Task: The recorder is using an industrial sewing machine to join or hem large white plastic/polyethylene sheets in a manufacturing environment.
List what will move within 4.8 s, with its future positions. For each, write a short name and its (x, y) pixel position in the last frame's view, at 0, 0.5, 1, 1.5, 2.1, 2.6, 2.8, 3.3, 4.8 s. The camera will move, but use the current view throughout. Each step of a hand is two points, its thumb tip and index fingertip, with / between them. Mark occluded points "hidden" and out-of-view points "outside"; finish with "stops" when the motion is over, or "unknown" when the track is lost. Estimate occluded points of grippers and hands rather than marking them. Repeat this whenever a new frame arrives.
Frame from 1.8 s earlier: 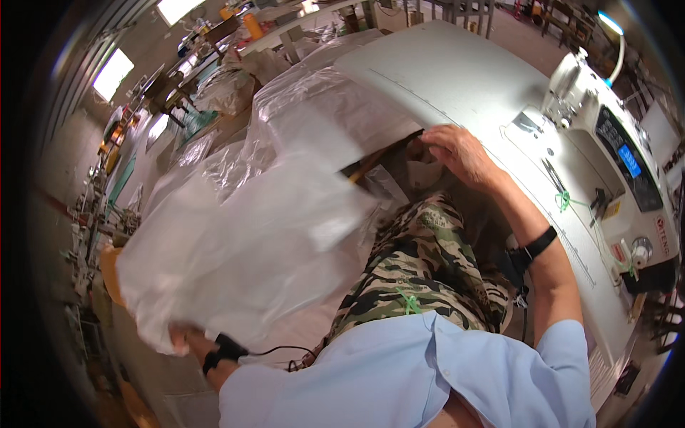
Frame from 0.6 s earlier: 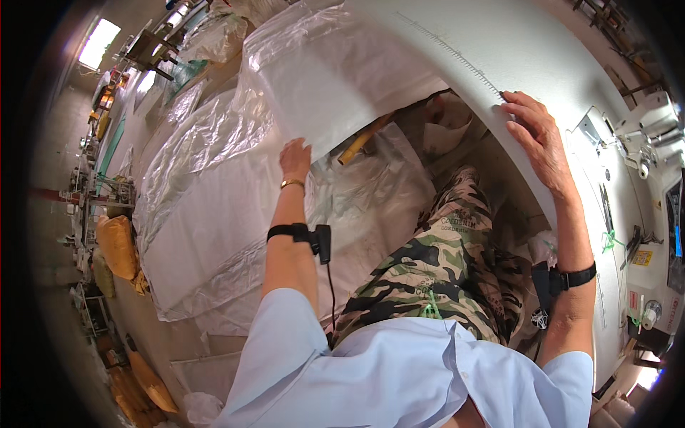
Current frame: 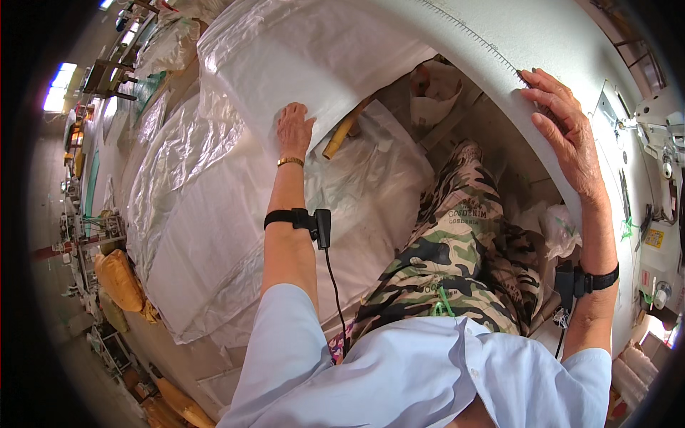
white woven plastic sheet: (300, 70) (300, 68) (306, 61) (323, 66) (340, 213) (398, 280) (508, 319) (529, 280) (556, 308)
left hand: (311, 121)/(305, 112) (309, 115)/(305, 112) (298, 108)/(297, 109) (310, 129)/(308, 132) (363, 250)/(360, 250) (359, 348)/(363, 330) (442, 320)/(452, 282) (477, 289)/(474, 283) (496, 263)/(493, 261)
right hand: (529, 117)/(521, 94) (531, 117)/(523, 96) (530, 116)/(520, 94) (525, 114)/(517, 93) (440, 173)/(409, 184) (447, 217)/(446, 206) (433, 296)/(428, 269) (531, 224)/(524, 216) (519, 268)/(524, 234)

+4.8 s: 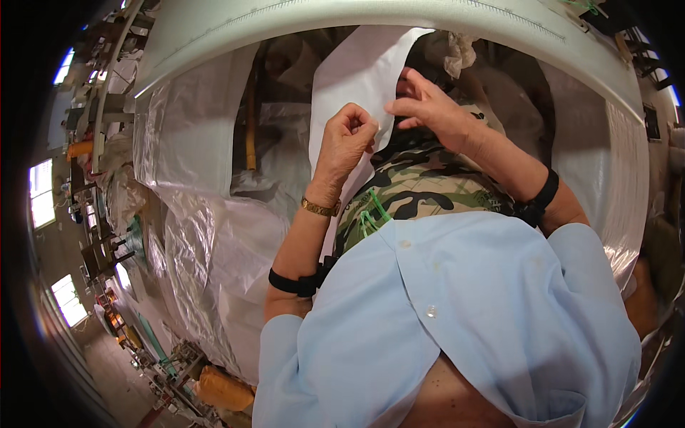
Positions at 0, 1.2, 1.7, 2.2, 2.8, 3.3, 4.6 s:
white woven plastic sheet: (353, 91) (240, 135) (258, 127) (273, 121) (320, 113) (324, 105) (450, 146)
clear plastic liner: hidden hidden hidden hidden (545, 172) (509, 180) (345, 28)
right hand: (390, 107)/(386, 81) (525, 117)/(532, 123) (398, 143)/(394, 70) (485, 160)/(491, 175) (502, 125)/(494, 125) (526, 174)/(525, 177) (536, 203)/(521, 133)

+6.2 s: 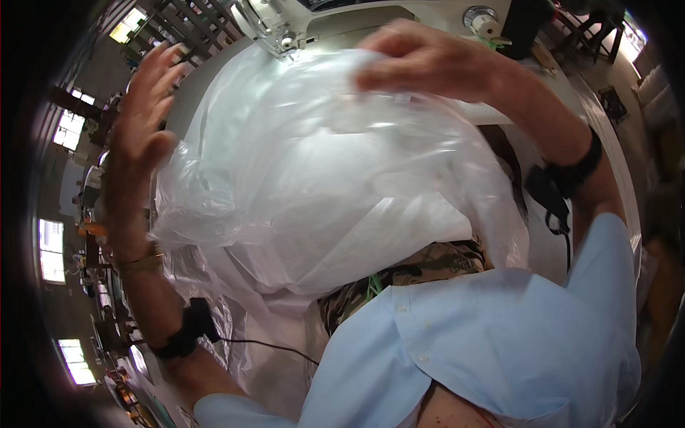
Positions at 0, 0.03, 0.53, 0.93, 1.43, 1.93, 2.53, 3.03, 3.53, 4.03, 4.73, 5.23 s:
clear plastic liner: (332, 160) (341, 160) (309, 191) (339, 195) (334, 166) (353, 165) (307, 173) (298, 174) (301, 179) (312, 175) (309, 169) (293, 163)
left hand: (147, 163)/(141, 85) (188, 146)/(180, 48) (81, 183)/(80, 190) (177, 131)/(165, 76) (142, 192)/(141, 190) (268, 134)/(259, 98) (222, 184)/(225, 192) (230, 183)/(232, 190) (229, 181)/(229, 185) (285, 163)/(276, 137) (320, 127)/(319, 128) (217, 101)/(222, 105)
right hand: (367, 93)/(377, 103) (336, 90)/(353, 99) (442, 166)/(421, 167) (345, 92)/(357, 103) (388, 95)/(380, 94) (279, 109)/(301, 102) (371, 56)/(372, 62) (416, 130)/(414, 103) (403, 142)/(393, 124) (402, 124)/(400, 122) (396, 101)/(383, 93) (401, 147)/(399, 148)

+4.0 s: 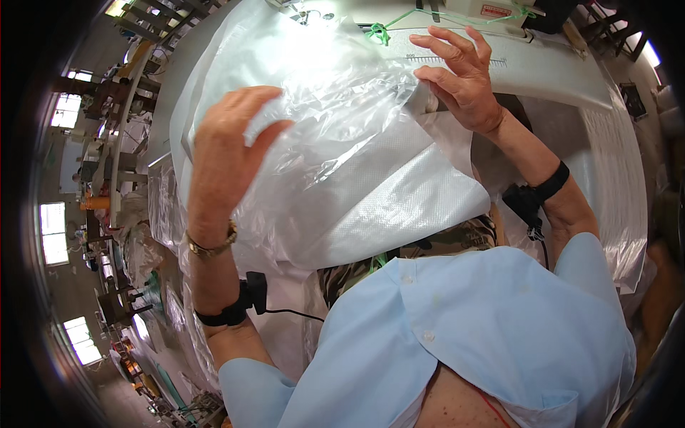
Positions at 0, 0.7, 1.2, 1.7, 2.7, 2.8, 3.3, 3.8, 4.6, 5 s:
clear plastic liner: (316, 134) (316, 124) (299, 121) (260, 154) (291, 155) (294, 158) (291, 176) (305, 176) (236, 237) (272, 217)
left hand: (285, 120)/(276, 90) (327, 78)/(326, 80) (207, 54)/(213, 58) (121, 53)/(121, 57) (161, 65)/(166, 41) (163, 61)/(173, 41) (174, 57)/(191, 63) (253, 96)/(184, 47) (153, 341)/(143, 330) (150, 262)/(151, 256)
right hand: (421, 83)/(419, 80) (418, 54)/(404, 44) (419, 107)/(418, 107) (407, 239)/(413, 234) (316, 17)/outside (277, 29)/outside (188, 91)/(192, 29) outside (304, 163)/(296, 168) outside/(217, 20)

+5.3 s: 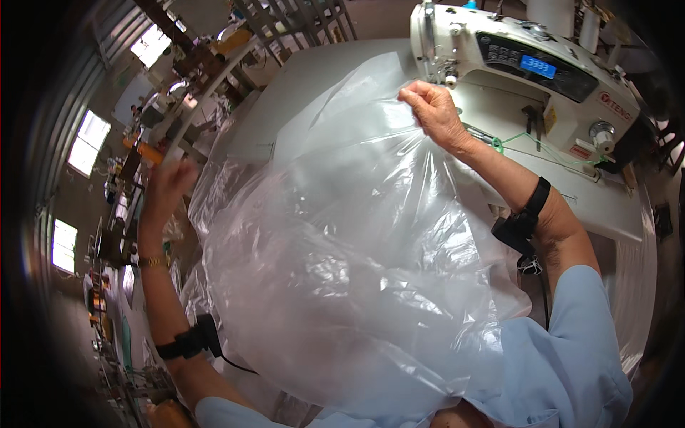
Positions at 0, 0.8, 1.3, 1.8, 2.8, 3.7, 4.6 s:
white woven plastic sheet: (342, 150) (342, 150) (342, 150) (390, 163) (425, 188) (444, 203) (543, 307)
clear plastic liner: (353, 267) (397, 248) (401, 226) (406, 230) (419, 253) (409, 249) (414, 262)
left hand: (193, 172)/(192, 166) (404, 123)/(390, 112) (383, 88)/(378, 95) (372, 96)/(369, 100) (404, 106)/(400, 105) (387, 87)/(381, 94) (406, 100)/(384, 113)
right hand: (400, 93)/(399, 106) (406, 110)/(405, 121) (413, 103)/(410, 108) (410, 108)/(406, 118) (431, 163)/(429, 157) (437, 178)/(440, 169) (442, 103)/(447, 118)

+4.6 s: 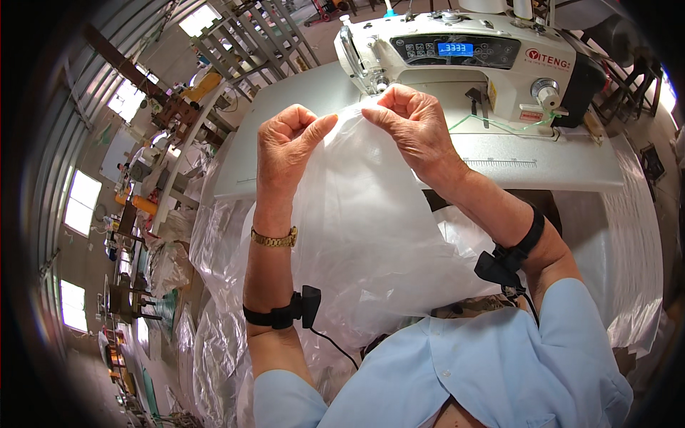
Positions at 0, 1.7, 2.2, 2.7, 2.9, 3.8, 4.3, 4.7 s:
white woven plastic sheet: (369, 230) (358, 264) (363, 258) (373, 236) (375, 225) (377, 193) (363, 201) (362, 194)
clear plastic liner: (369, 251) (363, 273) (367, 271) (384, 262) (397, 254) (410, 243) (403, 249) (401, 247)
left hand: (333, 116)/(319, 132) (348, 121)/(340, 150) (360, 121)/(369, 133) (371, 122)/(376, 139) (370, 122)/(364, 131) (386, 117)/(380, 115) (394, 153)/(384, 130) (391, 149)/(380, 126)
right hand: (361, 111)/(369, 122) (364, 166)/(385, 176) (383, 174)/(364, 134) (388, 175)/(374, 138) (385, 166)/(389, 153) (396, 138)/(394, 130) (391, 137)/(390, 125) (387, 135)/(388, 123)

